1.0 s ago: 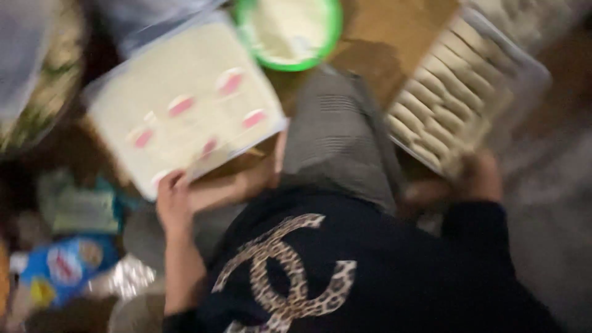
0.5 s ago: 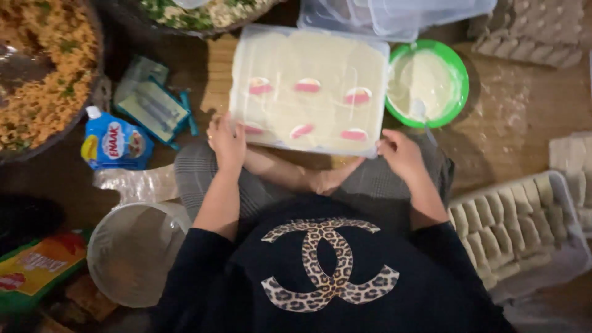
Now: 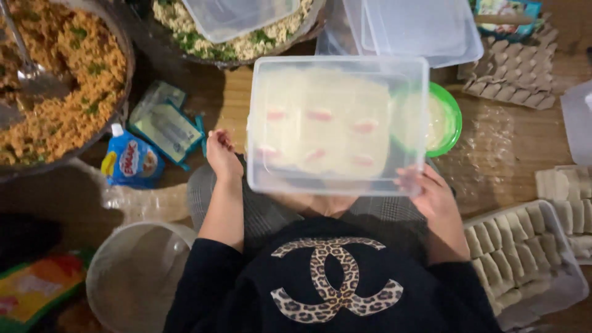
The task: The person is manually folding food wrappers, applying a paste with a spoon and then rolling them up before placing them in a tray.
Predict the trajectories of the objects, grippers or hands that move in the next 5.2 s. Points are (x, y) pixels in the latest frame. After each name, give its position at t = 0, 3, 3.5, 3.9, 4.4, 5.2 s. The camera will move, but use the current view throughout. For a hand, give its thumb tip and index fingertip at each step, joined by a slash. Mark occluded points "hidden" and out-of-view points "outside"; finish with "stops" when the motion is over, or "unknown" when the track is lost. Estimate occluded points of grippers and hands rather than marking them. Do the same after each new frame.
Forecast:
clear plastic lid: (338, 126) outside outside outside outside hidden
plastic tray topped with flat wrappers: (319, 125) (321, 126) (327, 122) (316, 124) (330, 118) (330, 118)
left hand: (212, 132)/(222, 132) (235, 100)/(248, 106) (237, 97)/(253, 98) (242, 101)/(255, 105) (253, 113)/(241, 130) (239, 101)/(240, 108)
right hand: (415, 174)/(413, 168) (514, 129)/(518, 118) (376, 138)/(380, 146) (398, 147)/(403, 149) (440, 151)/(450, 148) (438, 145)/(435, 143)

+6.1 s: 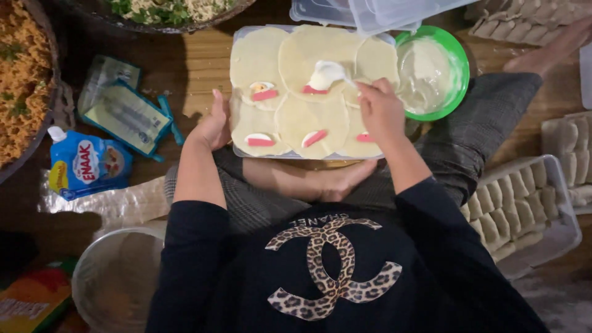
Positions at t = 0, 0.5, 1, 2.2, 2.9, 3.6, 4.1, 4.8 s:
metal spoon: (340, 76) (442, 85) (416, 102) (412, 99) (437, 97) (426, 120) (417, 102) (417, 102)
left hand: (216, 79)/(246, 97) (203, 88)/(222, 98) stops
right hand: (366, 97)/(358, 86) (452, 103)/(448, 96) (419, 118)/(416, 112) (416, 109)/(415, 103) (442, 116)/(441, 109) (443, 145)/(441, 134) (425, 116)/(421, 110) (428, 126)/(428, 117)

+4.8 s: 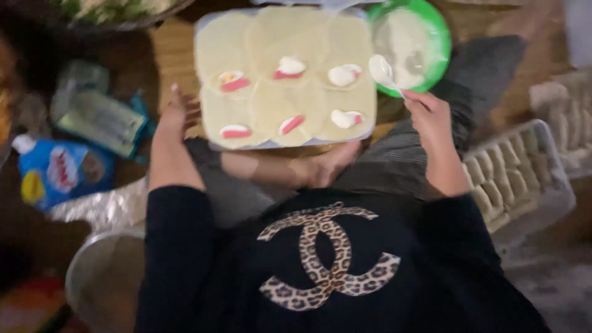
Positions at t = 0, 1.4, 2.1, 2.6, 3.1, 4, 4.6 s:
metal spoon: (389, 79) (393, 82) (246, 70) (233, 63) (237, 72) (415, 72) (390, 80)
right hand: (403, 102)/(402, 92) (409, 92)/(408, 92) (278, 77)/(269, 70) (266, 75)/(255, 71) (268, 80)/(262, 78) (428, 85)/(427, 81) (403, 93)/(400, 89)

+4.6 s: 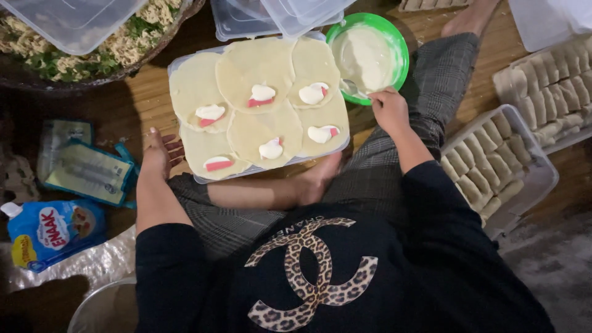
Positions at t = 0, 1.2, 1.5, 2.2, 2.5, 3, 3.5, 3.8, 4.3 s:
metal spoon: (358, 91) (211, 155) (219, 144) (376, 76) (377, 86) (370, 83) (359, 91) (361, 93) (302, 67)
left hand: (150, 130)/(175, 137) (131, 131)/(161, 137) (135, 129)/(165, 136) (144, 125)/(170, 130) (137, 121)/(145, 125) (137, 127)/(145, 129) (140, 130)/(149, 132) (142, 131)/(150, 132) (144, 126)/(150, 130)
right hand: (372, 101)/(369, 97) (243, 157)/(230, 153) (249, 148)/(240, 143) (395, 91)/(394, 86) (391, 97)/(392, 95) (386, 96)/(384, 89) (379, 99)/(374, 97) (381, 102)/(375, 100) (329, 81)/(325, 75)

